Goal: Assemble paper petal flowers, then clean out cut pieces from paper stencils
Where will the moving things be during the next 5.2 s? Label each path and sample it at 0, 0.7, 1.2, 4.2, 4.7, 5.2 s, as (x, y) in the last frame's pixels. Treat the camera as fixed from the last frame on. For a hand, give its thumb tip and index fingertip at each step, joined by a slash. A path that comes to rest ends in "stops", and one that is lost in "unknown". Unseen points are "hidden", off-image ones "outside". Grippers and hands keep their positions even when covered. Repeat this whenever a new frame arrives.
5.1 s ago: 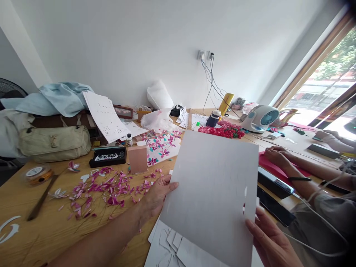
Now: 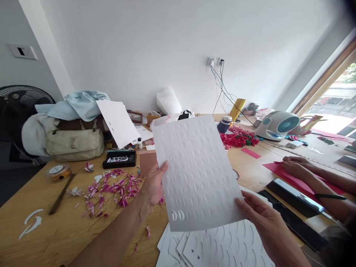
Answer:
white stencil sheet with crescent slits: (195, 174) (204, 167) (215, 174) (123, 122) (120, 124) (120, 124)
left hand: (170, 162)/(172, 161) (167, 160)/(170, 155) (184, 169)/(184, 170) (119, 133)/(118, 134) (117, 133)/(113, 138) (163, 147)/(164, 151)
right hand: (238, 197)/(235, 191) (247, 195)/(245, 194) (248, 200)/(245, 196) unknown

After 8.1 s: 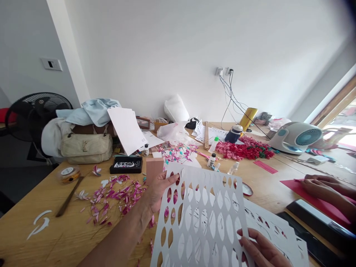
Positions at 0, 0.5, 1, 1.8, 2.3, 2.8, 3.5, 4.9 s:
white stencil sheet with leaf-shaped holes: (200, 225) (199, 226) (198, 228) (195, 234) (197, 236) (201, 240) (201, 248) (202, 254)

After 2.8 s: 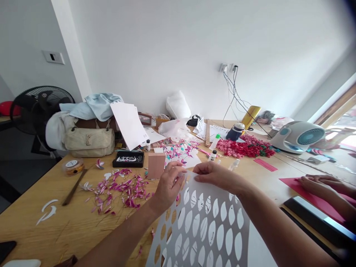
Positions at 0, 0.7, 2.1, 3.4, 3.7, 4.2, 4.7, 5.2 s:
white stencil sheet with leaf-shaped holes: (201, 228) (201, 235) (201, 240) stops
left hand: (185, 176)/(188, 173) (188, 180)/(187, 185) (197, 189)/(200, 187) (188, 174)/(184, 179) (196, 181)/(194, 182) (198, 191)/(200, 186) (199, 192)/(196, 196) (197, 182)/(192, 189)
right hand: (195, 177)/(195, 181) (199, 185)/(194, 185) (205, 190)/(199, 187) (206, 188)/(205, 186) (205, 189)/(205, 186) (205, 192)/(199, 188) (208, 193)/(205, 190) (208, 193)/(207, 190)

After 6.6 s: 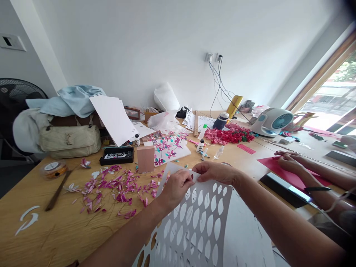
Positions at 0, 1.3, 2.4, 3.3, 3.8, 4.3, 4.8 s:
left hand: (192, 182)/(190, 187) (194, 183)/(194, 183) (194, 179)/(197, 177) (197, 182)/(193, 188) (196, 177)/(195, 178) (199, 186)/(199, 181) (200, 187)/(197, 193)
right hand: (200, 183)/(195, 179) (199, 183)/(194, 181) (203, 184)/(200, 182) (205, 184)/(205, 183) (205, 184)/(203, 181) (204, 184)/(201, 183) (208, 187)/(207, 184)

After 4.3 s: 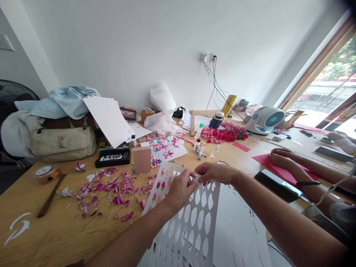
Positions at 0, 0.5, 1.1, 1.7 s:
left hand: (196, 185)/(196, 180) (197, 186)/(194, 192) (195, 182)/(191, 180) (201, 182)/(198, 186)

